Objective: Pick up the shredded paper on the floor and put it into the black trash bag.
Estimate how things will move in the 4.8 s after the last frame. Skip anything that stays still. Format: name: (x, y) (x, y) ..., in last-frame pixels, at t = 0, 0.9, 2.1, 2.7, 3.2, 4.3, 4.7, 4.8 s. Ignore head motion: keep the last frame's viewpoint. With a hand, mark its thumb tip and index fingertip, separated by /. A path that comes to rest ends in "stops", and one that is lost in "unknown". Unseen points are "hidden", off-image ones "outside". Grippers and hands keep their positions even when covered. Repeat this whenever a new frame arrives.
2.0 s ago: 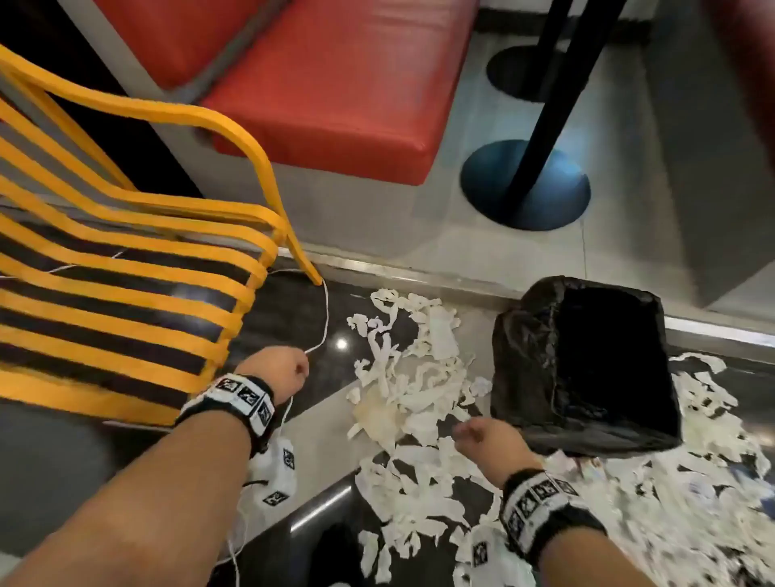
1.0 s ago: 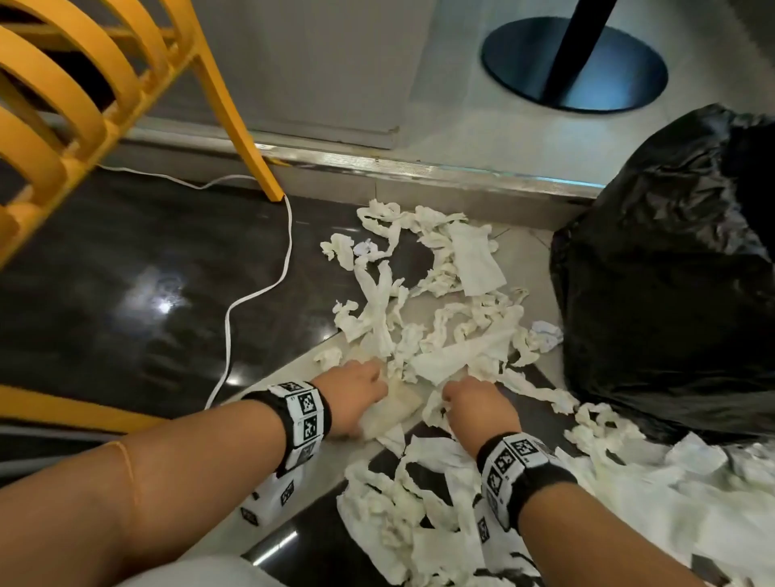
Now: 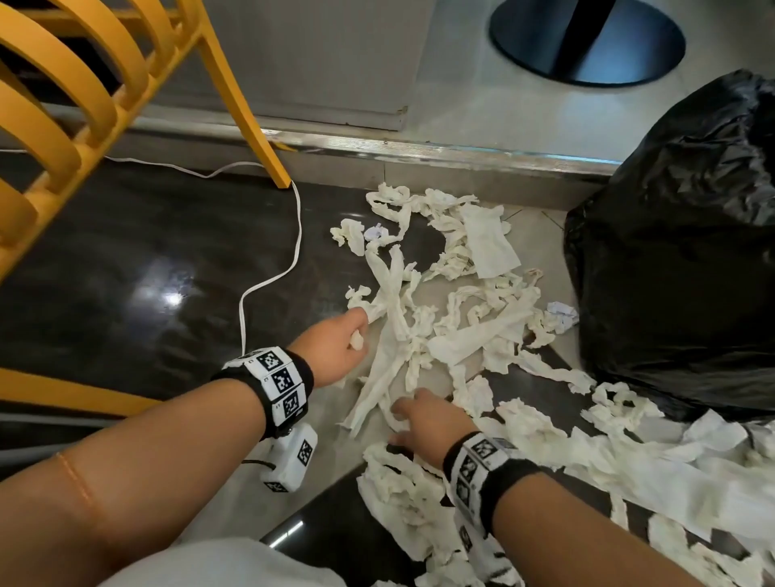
wad of stained shredded paper: (361, 345) (396, 383) (410, 403) (406, 379) (415, 373) (406, 373) stops
wad of white shredded paper: (409, 499) (409, 499) (466, 401) (449, 445) (473, 402) outside outside outside
left hand: (361, 344)/(360, 338) (393, 383)/(388, 372) (396, 400)/(405, 391) (430, 393)/(395, 359) (420, 360)/(415, 351) (396, 386)/(398, 366) (396, 368)/(402, 349) (396, 366)/(400, 349)
right hand: (396, 431)/(399, 410) (457, 378)/(455, 370) (499, 356)/(489, 339) (457, 471)/(456, 442) (463, 383)/(455, 370) outside/(433, 575) outside/(381, 566) outside/(392, 572)

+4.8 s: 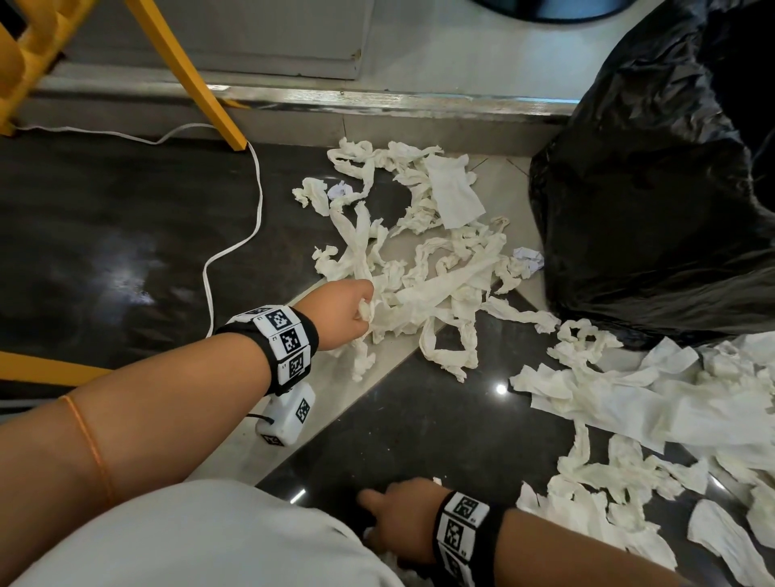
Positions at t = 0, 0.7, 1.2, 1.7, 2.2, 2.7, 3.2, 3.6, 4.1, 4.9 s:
wad of stained shredded paper: (368, 318) (360, 289) (434, 176) outside hidden hidden hidden hidden hidden hidden
wad of white shredded paper: (400, 564) outside (750, 178) hidden hidden hidden hidden hidden hidden hidden
wad of white shredded paper: (458, 284) (458, 284) (458, 284) (458, 284) (458, 284) (458, 284) (448, 295) (452, 293) (447, 290) (373, 342)
wad of white shredded paper: (355, 242) (355, 242) (355, 242) (355, 242) (355, 242) (355, 242) (375, 296) (354, 297) (351, 301) (320, 288)
left hand: (364, 318)/(367, 301) (359, 298)/(364, 283) (438, 194)/(441, 169) outside (430, 211)/(433, 195) (396, 343)/(414, 328) (363, 306)/(354, 309) (350, 308)/(352, 293) (329, 292)/(334, 295) (308, 295)/(317, 290)
right hand: (373, 542)/(373, 510) outside outside outside (585, 150)/(568, 153) (453, 357)/(432, 327) (445, 315)/(445, 288) (450, 331)/(434, 321) (443, 277)/(435, 265) (381, 335)/(377, 332)

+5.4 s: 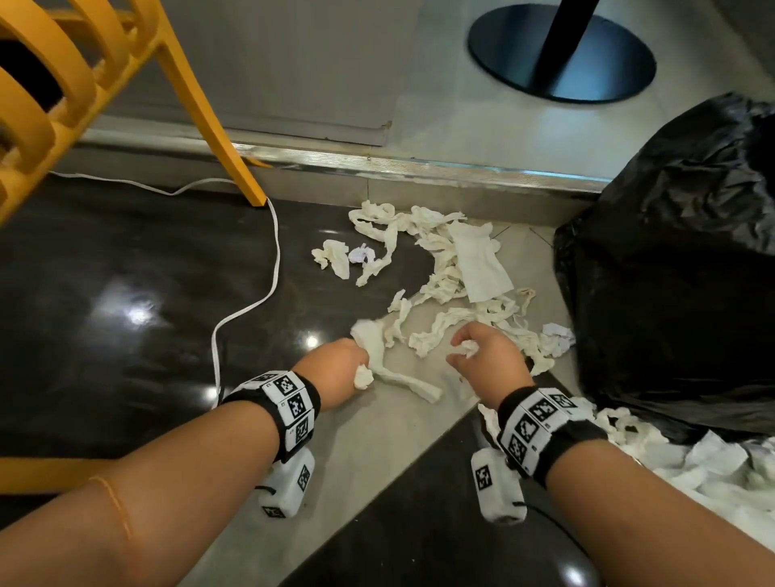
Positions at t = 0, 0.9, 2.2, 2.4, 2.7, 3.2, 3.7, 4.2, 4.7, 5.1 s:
wad of white shredded paper: (467, 361) (531, 366) (627, 303) outside outside hidden hidden hidden hidden hidden
wad of white shredded paper: (369, 363) (394, 412) (400, 383) (406, 356) (407, 353) (419, 345) outside hidden hidden hidden
left hand: (365, 383)/(360, 378) (380, 409)/(389, 403) (419, 398)/(420, 391) (434, 376)/(430, 366) (440, 370)/(436, 362) (519, 394)/(456, 374) outside outside (341, 328)/(344, 307) (394, 360)/(414, 336)
right hand: (454, 353)/(453, 344) (528, 341)/(531, 334) (631, 248)/(637, 268) outside outside outside outside outside (524, 297)/(513, 292) (511, 301)/(504, 299)

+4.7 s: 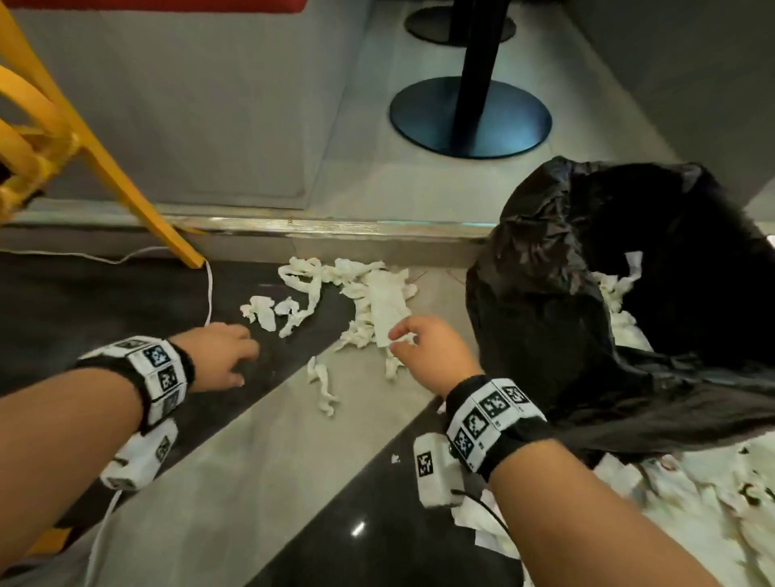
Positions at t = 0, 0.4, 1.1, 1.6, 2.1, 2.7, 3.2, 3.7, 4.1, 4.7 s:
wad of white and lilac paper scraps: (271, 311) (271, 311) (271, 311) (276, 311) (283, 329) (286, 343) (318, 359) (311, 345) (321, 343) (339, 350)
wad of white shredded paper: (381, 306) (381, 306) (381, 306) (381, 306) (381, 306) (369, 312) (392, 311) (372, 303) (392, 324) (404, 368)
left hand: (241, 382)/(249, 361) (309, 406)/(332, 381) (277, 344)/(265, 357) (280, 334)/(306, 308) (286, 316)/(279, 324) (264, 341)/(294, 327) (291, 353)/(290, 356) (291, 345)/(284, 345) (282, 348)/(282, 350) (336, 365)/(343, 344)
right hand: (391, 343)/(385, 338) (388, 346)/(384, 344) (370, 338)/(366, 339) (412, 361)/(407, 358) (391, 314)/(384, 310) (361, 322)/(376, 295) (366, 307)/(376, 309) (348, 260)/(361, 294) (367, 303)/(364, 292) (384, 319)/(376, 330)

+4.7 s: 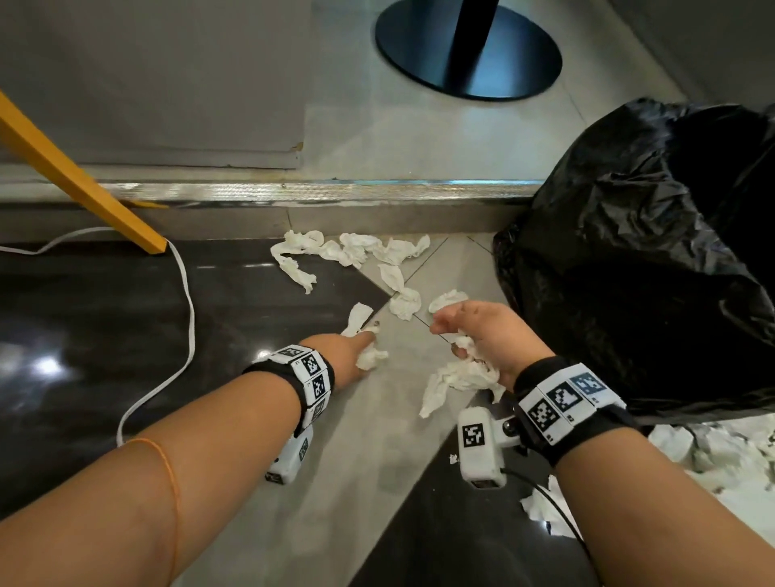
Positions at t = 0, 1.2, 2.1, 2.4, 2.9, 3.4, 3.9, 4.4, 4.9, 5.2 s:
wad of white and lilac paper scraps: (364, 341) (309, 369) (287, 365) (274, 360) (266, 355) (262, 322) (305, 278) (316, 287) (264, 349) (240, 337)
wad of white shredded paper: (466, 363) (480, 348) (459, 360) (461, 341) (447, 324) (421, 301) (406, 340) (405, 280) (368, 260) (354, 251)
left hand: (373, 363)/(372, 335) (292, 366)/(273, 378) (277, 362)/(268, 368) (270, 365)/(260, 360) (289, 369)/(256, 358) (263, 324)/(262, 315) (292, 279)/(313, 233) (312, 292)/(310, 284) (270, 346)/(271, 340) (249, 334)/(245, 332)
right hand: (444, 310)/(436, 325) (495, 351)/(486, 337) (469, 347)/(461, 342) (457, 317)/(461, 312) (444, 317)/(445, 304) (426, 289)/(422, 259) (393, 339)/(396, 322) (398, 282)/(399, 275) (375, 279)/(380, 266) (350, 253)/(356, 221)

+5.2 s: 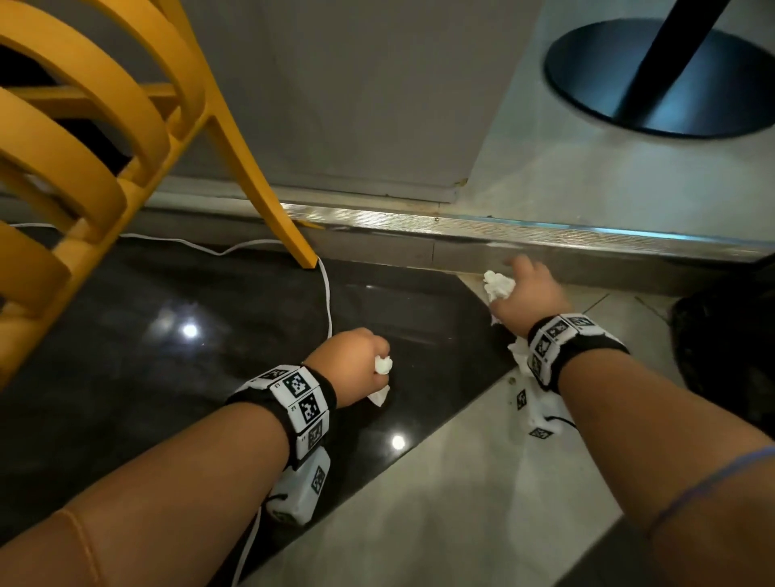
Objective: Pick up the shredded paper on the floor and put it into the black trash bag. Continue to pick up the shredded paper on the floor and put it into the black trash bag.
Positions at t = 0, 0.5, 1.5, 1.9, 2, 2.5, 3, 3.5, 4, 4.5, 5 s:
wad of white and lilac paper scraps: (381, 374) (394, 372) (538, 337) (669, 341) outside outside hidden hidden hidden hidden hidden
wad of white shredded paper: (500, 297) (494, 354) outside outside outside hidden hidden hidden hidden hidden hidden
left hand: (388, 370)/(383, 366) (404, 368)/(391, 367) (567, 320)/(534, 326) (712, 309)/(648, 297) outside/(772, 269) unknown
right hand: (498, 300)/(508, 265) (491, 358)/(492, 351) unknown

